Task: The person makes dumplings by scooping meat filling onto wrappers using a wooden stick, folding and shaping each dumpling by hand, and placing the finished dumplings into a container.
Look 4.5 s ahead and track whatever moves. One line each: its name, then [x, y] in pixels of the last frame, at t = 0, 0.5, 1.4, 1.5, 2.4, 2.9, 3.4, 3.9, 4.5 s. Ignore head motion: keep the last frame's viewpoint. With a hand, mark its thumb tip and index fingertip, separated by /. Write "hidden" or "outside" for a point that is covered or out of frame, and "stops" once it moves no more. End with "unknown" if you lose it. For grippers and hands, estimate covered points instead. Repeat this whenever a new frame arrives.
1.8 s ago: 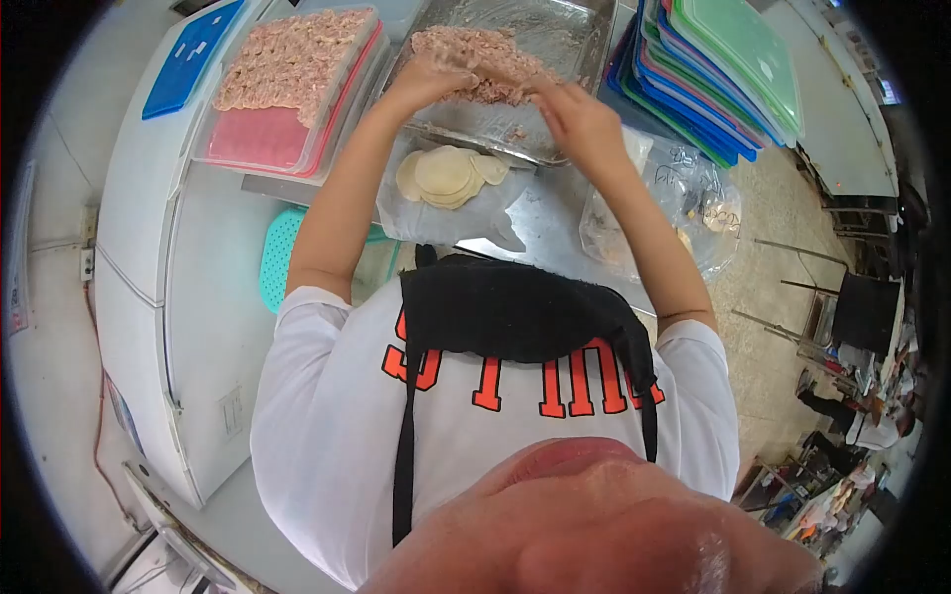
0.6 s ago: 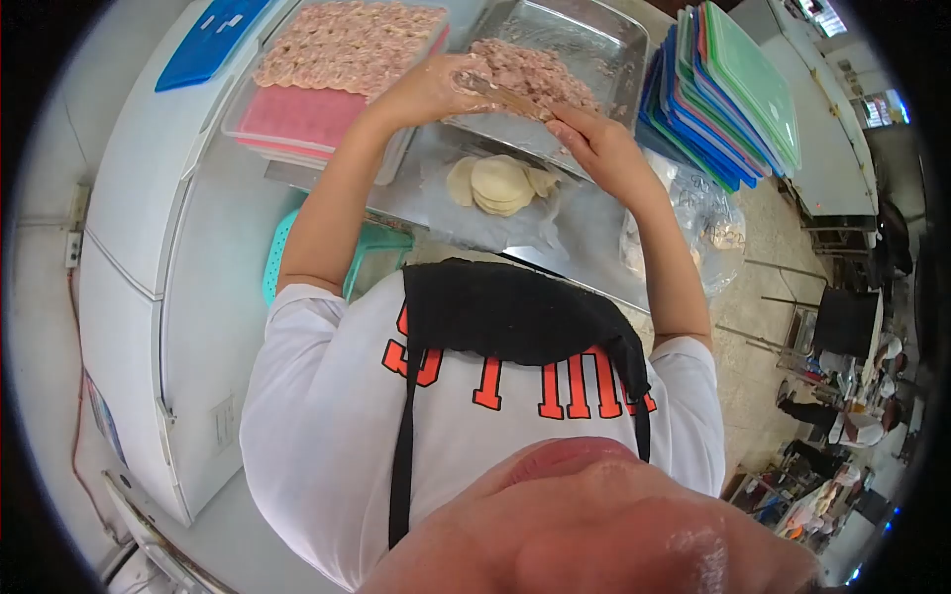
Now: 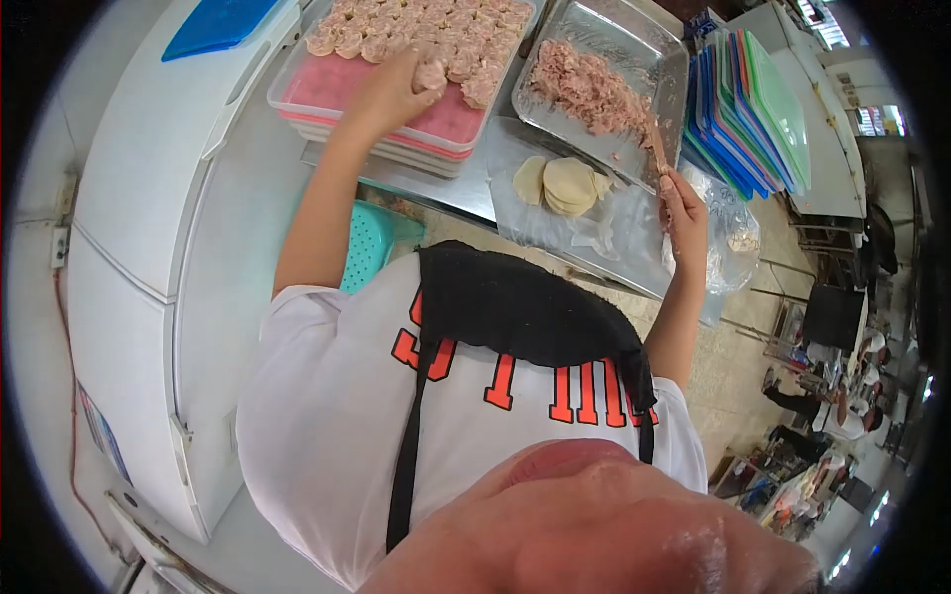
wooden spreading stick: [658, 148] [651, 156] [671, 126] [662, 149] [668, 121] [678, 108] [668, 160] [659, 160] [633, 171]
meat dumpling in round wrapper: [429, 74] [452, 80] [447, 87] stops
meat dumpling in round wrapper: hidden hidden hidden hidden [601, 180] [602, 169] [562, 155] [557, 150] [540, 141]
left hand: [438, 86]/[427, 49] [445, 95]/[447, 63] [618, 206]/[622, 198] [608, 193]/[611, 182] [597, 202]/[603, 186] [586, 165]/[587, 158] [549, 131]/[552, 127] [557, 136]/[561, 131] [545, 132]/[546, 123]
right hand: [666, 174]/[658, 164] [660, 188]/[655, 175] [688, 126]/[688, 128] [678, 152]/[679, 156] [685, 128]/[686, 128] [690, 106]/[693, 107] [692, 160]/[694, 161] [683, 159]/[686, 163] [654, 176]/[656, 181]

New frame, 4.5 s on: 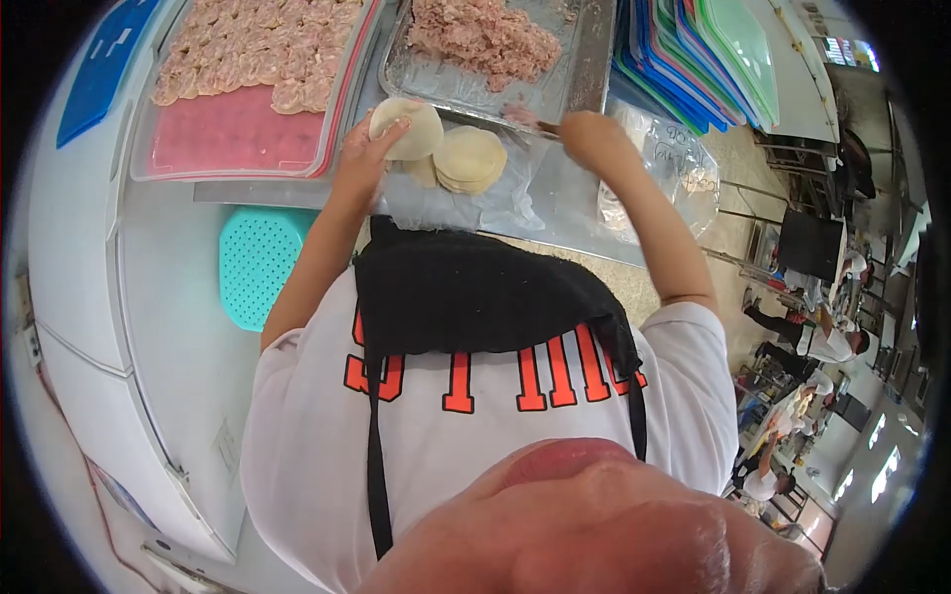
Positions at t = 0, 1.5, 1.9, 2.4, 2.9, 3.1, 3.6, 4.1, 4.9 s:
wooden spreading stick: [544, 128] [496, 90] [496, 69] [535, 83] [581, 82] [558, 87] [575, 73] [576, 67] [521, 91]
meat dumpling in round wrapper: [406, 128] [395, 65] [427, 62] [463, 54] [517, 52] [508, 65] [496, 44] [504, 47] [458, 64]
left hand: [407, 117]/[412, 102] [353, 39]/[384, 29] [375, 33]/[420, 29] [423, 12]/[465, 18] [544, 80]/[544, 47] [518, 92]/[519, 55] [532, 56]/[507, 34] [538, 74]/[516, 39] [496, 101]/[473, 35]
right hand: [571, 131]/[576, 135] [531, 89]/[535, 97] [530, 85]/[520, 90] [576, 99]/[573, 78] [608, 102]/[588, 96] [588, 100]/[572, 86] [598, 77]/[588, 69] [609, 93]/[600, 73] [584, 111]/[577, 82]

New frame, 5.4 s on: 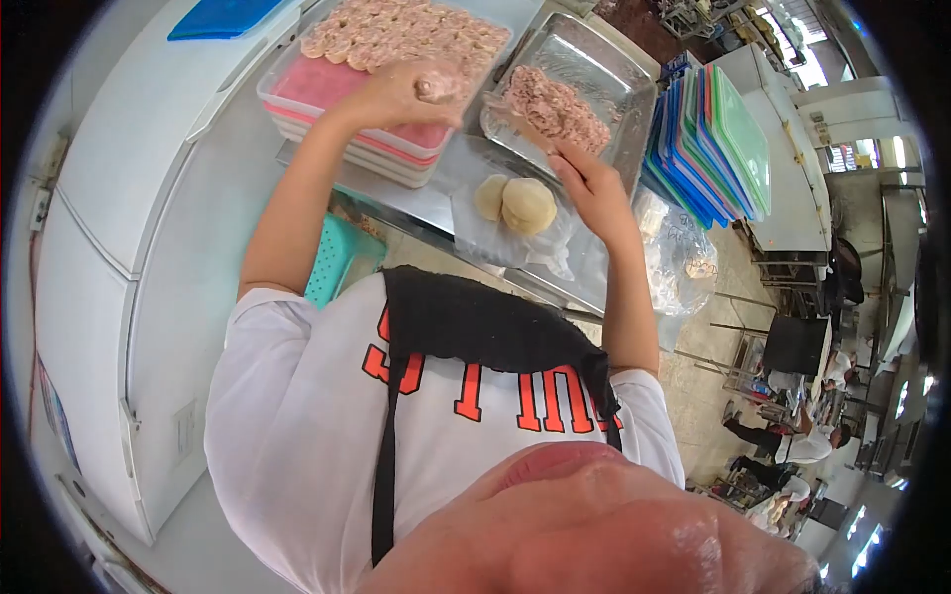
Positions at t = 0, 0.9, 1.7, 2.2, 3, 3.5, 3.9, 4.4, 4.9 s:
wooden spreading stick: [532, 134] [576, 150] [537, 156] [553, 148] [614, 139] [596, 135] [597, 148] [631, 131] [611, 142]
meat dumpling in round wrapper: [434, 86] [403, 83] stops
meat dumpling in round wrapper: [489, 196] [489, 196] [495, 189] [503, 165] [550, 139] [572, 110] [560, 122] [600, 108] [570, 119]
left hand: [449, 114]/[451, 71] [409, 92]/[410, 67] [494, 196]/[489, 189] [511, 152]/[497, 145] [554, 139]/[549, 129] [554, 66]/[582, 78] [541, 78]/[565, 92] [615, 127]/[609, 87] [581, 137]/[580, 117]
right hand: [556, 158]/[555, 143] [583, 153]/[577, 137] [560, 161]/[548, 154] [560, 152]/[549, 140] [625, 139]/[616, 157] [604, 148]/[597, 143] [629, 170]/[627, 159] [656, 159]/[638, 161] [639, 158]/[632, 145]

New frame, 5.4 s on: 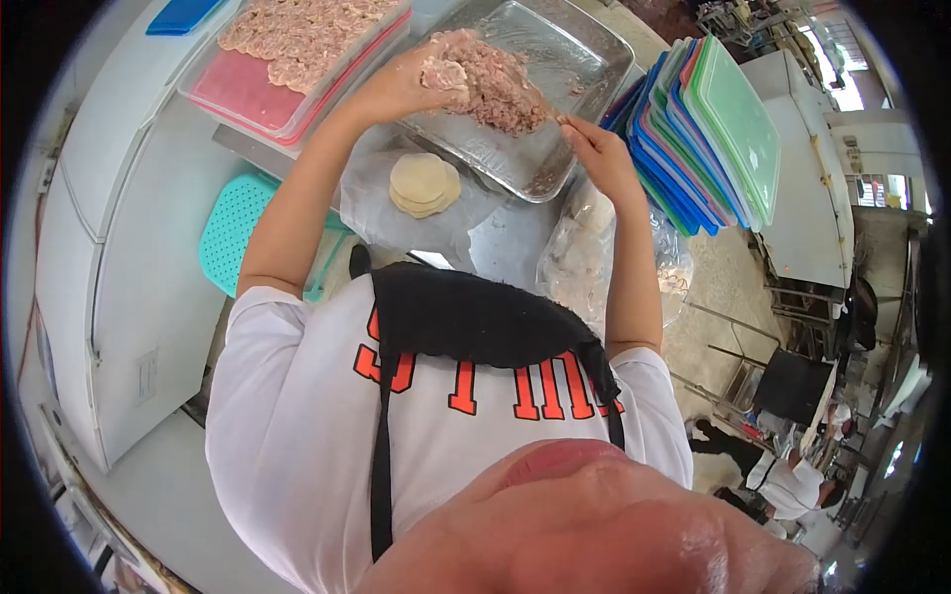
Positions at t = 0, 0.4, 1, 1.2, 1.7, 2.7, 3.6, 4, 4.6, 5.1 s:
wooden spreading stick: [553, 114] [494, 98] [349, 93] [400, 86] [421, 87] [455, 140] [470, 123] [465, 128] [477, 96] [463, 92]
meat dumpling in round wrapper: [443, 76] [443, 83] [308, 80] [250, 64] [268, 61] [267, 71] stops
meat dumpling in round wrapper: hidden hidden [411, 178] [411, 178] [411, 178] [430, 179] [403, 157] [383, 116] [437, 65] [438, 72]
left hand: [470, 86]/[467, 46] [447, 108]/[456, 75] [310, 106]/[320, 65] [247, 87]/[253, 57] [265, 75]/[266, 45] [424, 183]/[428, 172] [399, 125]/[398, 124] [376, 92]/[380, 94] [402, 22]/[449, 27] [411, 25]/[454, 43]
right hand: [566, 128]/[563, 116] [526, 126]/[531, 108] [374, 110]/[387, 86] [405, 110]/[423, 93] [431, 124]/[434, 128] [473, 143]/[465, 134] [483, 111]/[462, 123] [476, 112]/[456, 124] [488, 117]/[484, 118] [489, 119]/[494, 107]

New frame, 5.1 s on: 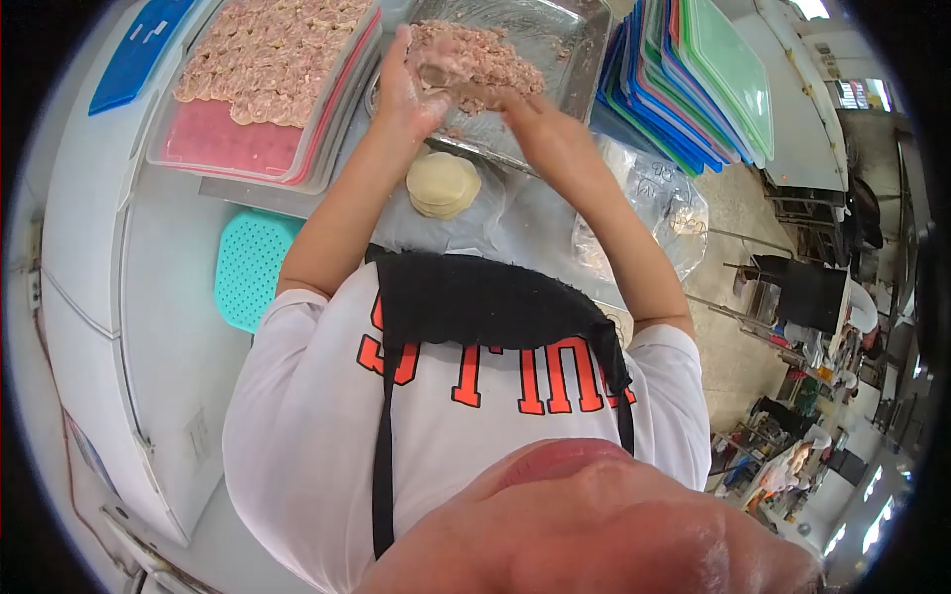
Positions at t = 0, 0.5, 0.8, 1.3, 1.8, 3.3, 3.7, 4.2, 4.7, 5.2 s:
wooden spreading stick: [475, 92] [520, 91] [508, 105] [556, 98] [522, 90] [394, 114] [277, 131] [450, 137] [479, 122] [537, 121]
meat dumpling in round wrapper: [435, 71] [469, 77] [476, 95] [467, 76] [459, 77] [341, 103] [252, 127] [198, 118] [225, 106] hidden
left hand: [395, 28]/[445, 38] [496, 86]/[491, 32] [494, 114]/[496, 86] [495, 100]/[475, 62] [484, 96]/[474, 73] [367, 128]/[358, 102] [272, 152]/[276, 97] [198, 128]/[188, 92] [226, 107]/[208, 61] [203, 91]/[199, 63]
right hand: [510, 117]/[510, 102] [558, 110]/[539, 121] [549, 123]/[536, 107] [574, 116]/[568, 103] [554, 118]/[548, 99] [438, 121]/[437, 92] [319, 150]/[322, 121] [456, 178]/[457, 159] [488, 163]/[473, 161] [553, 119]/[562, 123]

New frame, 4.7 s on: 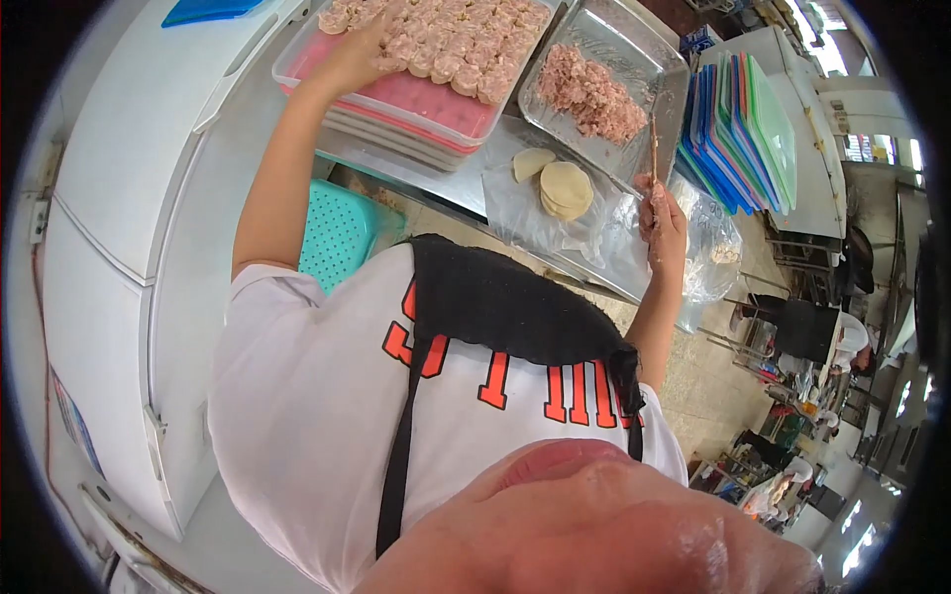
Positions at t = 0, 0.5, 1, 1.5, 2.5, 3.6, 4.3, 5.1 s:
wooden spreading stick: [654, 151] [653, 155] [602, 162] [607, 165] [603, 144] [601, 151] [654, 142] [618, 143]
round dumpling wrapper: [566, 187] [566, 187] [572, 185] [569, 189] [531, 159] [516, 149] [571, 110] [536, 104]
left hand: [398, 51]/outside [370, 26]/outside [582, 204]/[586, 190] [581, 193]/[575, 181] [534, 158]/[540, 144] [524, 134]/[525, 131] [575, 88]/[590, 89] [548, 86]/[552, 84]
right hand: [659, 183]/[638, 177] [667, 157]/[667, 160] [627, 169]/[630, 173] [628, 168]/[628, 173] [625, 146]/[632, 153] [627, 157]/[633, 163] [666, 138]/[644, 149] [633, 150]/[623, 161]

